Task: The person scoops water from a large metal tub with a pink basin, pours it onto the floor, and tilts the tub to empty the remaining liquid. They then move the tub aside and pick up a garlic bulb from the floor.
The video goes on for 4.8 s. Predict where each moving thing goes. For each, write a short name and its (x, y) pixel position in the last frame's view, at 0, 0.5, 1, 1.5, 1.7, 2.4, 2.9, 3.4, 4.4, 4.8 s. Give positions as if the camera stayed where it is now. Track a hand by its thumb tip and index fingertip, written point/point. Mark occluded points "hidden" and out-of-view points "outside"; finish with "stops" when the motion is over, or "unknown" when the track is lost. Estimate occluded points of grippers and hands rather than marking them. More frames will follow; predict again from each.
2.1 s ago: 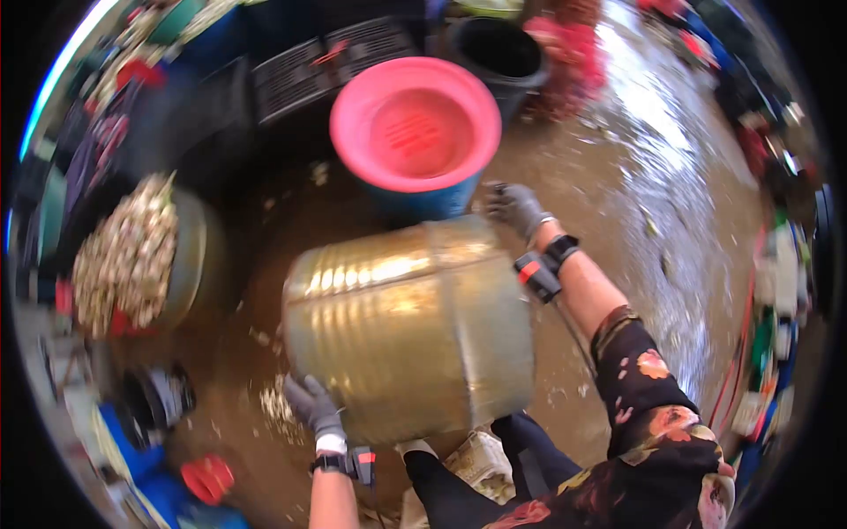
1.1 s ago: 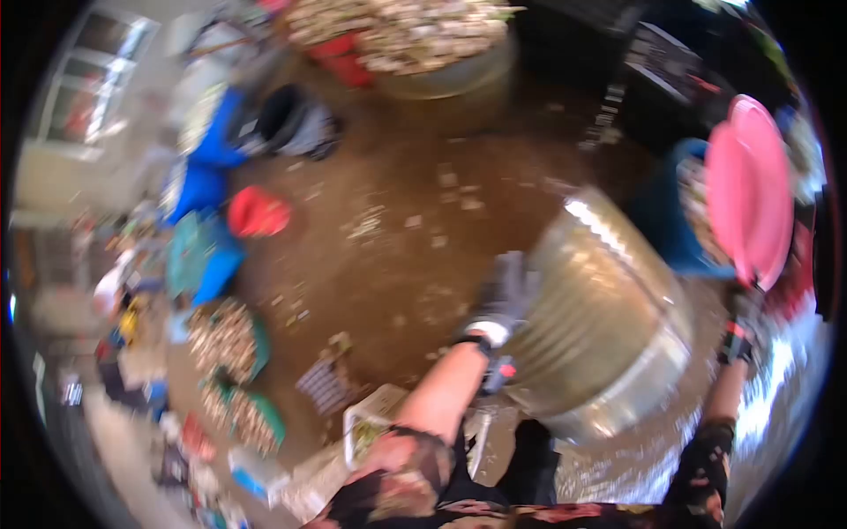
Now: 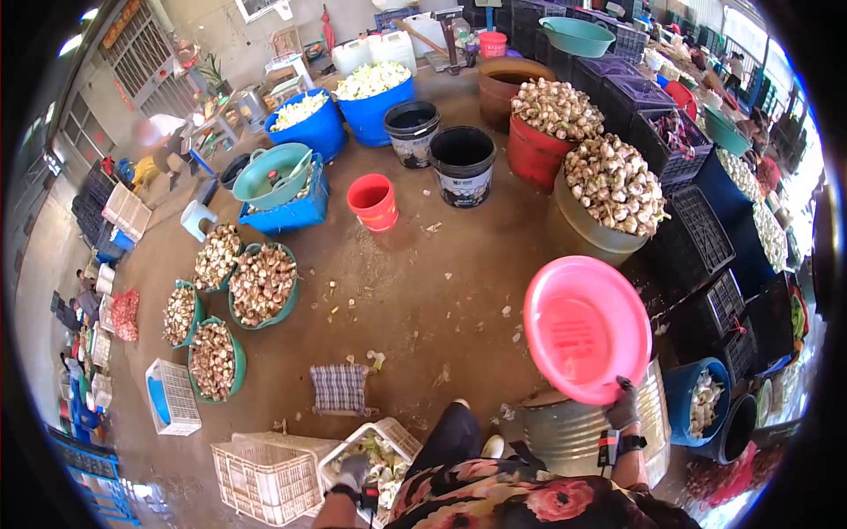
pink plastic basin: (588, 329) (458, 238) (419, 154) (441, 110) (464, 105) (473, 70) (514, 56) (511, 85) (510, 97) (512, 89)
left hand: (369, 462)/(367, 463) (354, 386)/(353, 388) (366, 161)/(367, 169) (403, 103)/(405, 105) (432, 98)/(433, 103) (452, 67)/(454, 69) (493, 61)/(494, 58) (491, 87)/(489, 87) (495, 89)/(496, 90) (497, 80)/(498, 81)
right hand: (620, 378)/(614, 379) (494, 246)/(496, 250) (449, 144)/(450, 152) (471, 102)/(475, 107) (492, 94)/(500, 97) (491, 57)/(501, 56) (527, 43)/(534, 41) (527, 72)/(530, 72) (528, 103)/(533, 105) (527, 96)/(532, 99)

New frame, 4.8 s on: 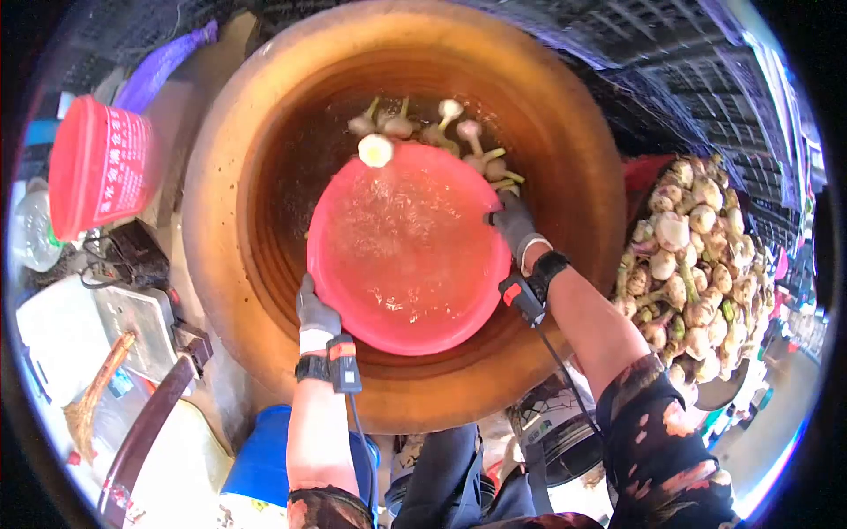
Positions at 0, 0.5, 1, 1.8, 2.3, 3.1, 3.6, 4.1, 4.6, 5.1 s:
pink plastic basin: (409, 249) (526, 393) (658, 495) outside outside (672, 495) (714, 453) (743, 410) (750, 385) (742, 384)
left hand: (330, 286)/(320, 270) (326, 468)/(333, 439) outside/(613, 523) (645, 519)/(643, 520) (630, 521)/(626, 522) (695, 476)/(692, 477) (726, 432)/(725, 434) (750, 401)/(748, 402) (747, 388)/(746, 386) (734, 384)/(734, 384)
right hand: (486, 218)/(494, 202) (631, 338)/(637, 312) (683, 482)/(692, 467) outside outside (648, 517)/(647, 516) (702, 471)/(702, 471) (736, 419)/(737, 419) (753, 382)/(754, 382) (750, 382)/(750, 381)

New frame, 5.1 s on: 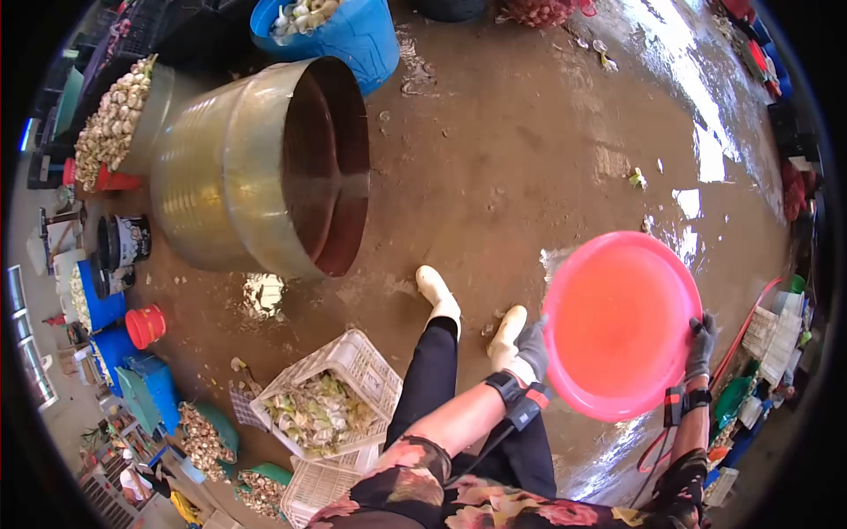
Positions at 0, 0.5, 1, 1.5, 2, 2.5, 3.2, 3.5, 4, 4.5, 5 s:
pink plastic basin: (622, 325) (413, 187) (492, 242) (677, 316) (696, 324) (535, 224) (591, 237) (629, 255) (606, 217) (576, 177) (577, 186)
left hand: (536, 314)/(547, 316) (366, 263)/(370, 256) (437, 330)/(433, 324) (639, 333)/(640, 329) (671, 307)/(671, 308) (484, 256)/(480, 256) (538, 256)/(539, 254) (582, 267)/(582, 266) (543, 270)/(538, 269) (482, 312)/(479, 311) (395, 362)/(394, 359)
right hand: (694, 319)/(697, 314) (406, 102)/(408, 97) (544, 170)/(548, 163) (728, 298)/(728, 294) (736, 333)/(735, 331) (594, 165)/(590, 160) (641, 183)/(634, 184) (674, 217)/(667, 215) (654, 209)/(650, 210) (621, 211)/(617, 209) (469, 178)/(462, 179)

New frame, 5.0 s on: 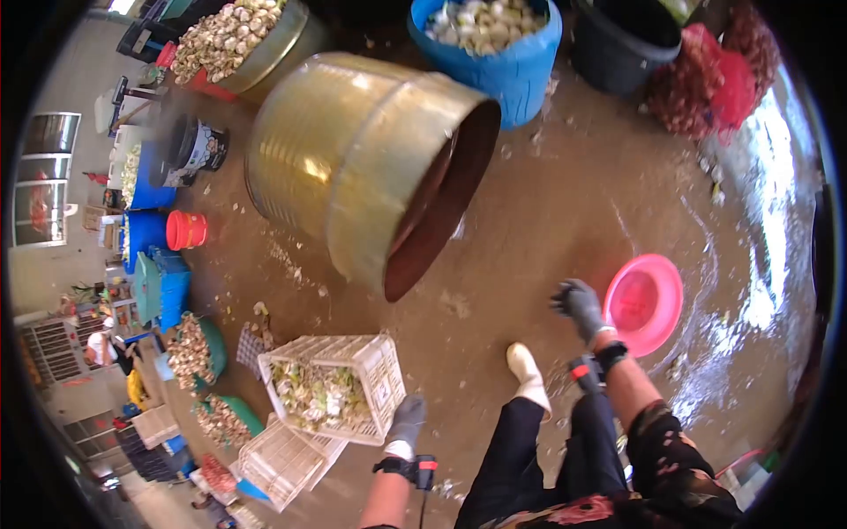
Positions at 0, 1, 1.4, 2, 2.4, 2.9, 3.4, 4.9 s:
large metal tub: (371, 172) (397, 172) (438, 194) (385, 168) (323, 128) (335, 107) (354, 96) (362, 117)
left hand: (422, 401)/(422, 397) (262, 126)/(259, 132) (261, 149)/(257, 154) (248, 113)/(249, 122) (207, 86)/(216, 70) (230, 47)/(239, 28) (259, 27)/(270, 14) (308, 26)/(314, 26)
right hand: (566, 286)/(561, 286) (425, 136)/(440, 146) (535, 222)/(533, 230) (327, 155)/(338, 151) (230, 87)/(243, 82) (316, 25)/(329, 9) (312, 73)/(325, 55) (379, 71)/(400, 78)

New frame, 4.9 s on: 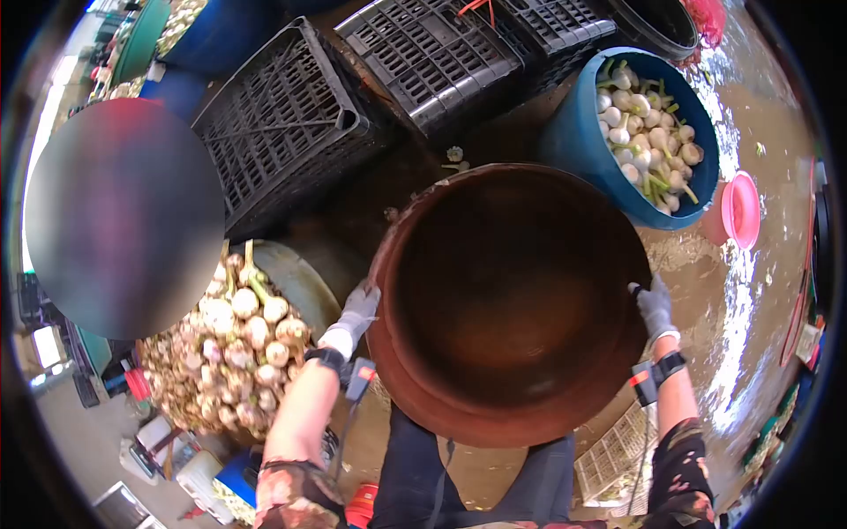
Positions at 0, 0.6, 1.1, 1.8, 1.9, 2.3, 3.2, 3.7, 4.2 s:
large metal tub: (508, 304) (516, 312) (514, 298) (512, 302) (513, 300) (513, 301) (514, 290) (541, 301) (629, 350)
handful of garlic bulbs: (457, 159) (457, 159) (457, 159) (468, 163) (463, 163) (471, 168) (489, 162) (638, 109) (701, 273)
left hand: (379, 290)/(376, 278) (399, 219)/(394, 202) (456, 161)/(459, 150) (472, 176)/(472, 171) (468, 181)/(465, 179) (472, 172)/(473, 168) (481, 161)/(488, 152) (628, 111)/(637, 93) (705, 271)/(719, 247)
right hand: (633, 287)/(654, 274) (648, 275)/(651, 282) (643, 274)/(653, 274) (650, 282)/(651, 284) (649, 278)/(650, 281) (649, 279)/(649, 279) (643, 270)/(650, 271) (649, 272)/(653, 275) (672, 288)/(682, 269)

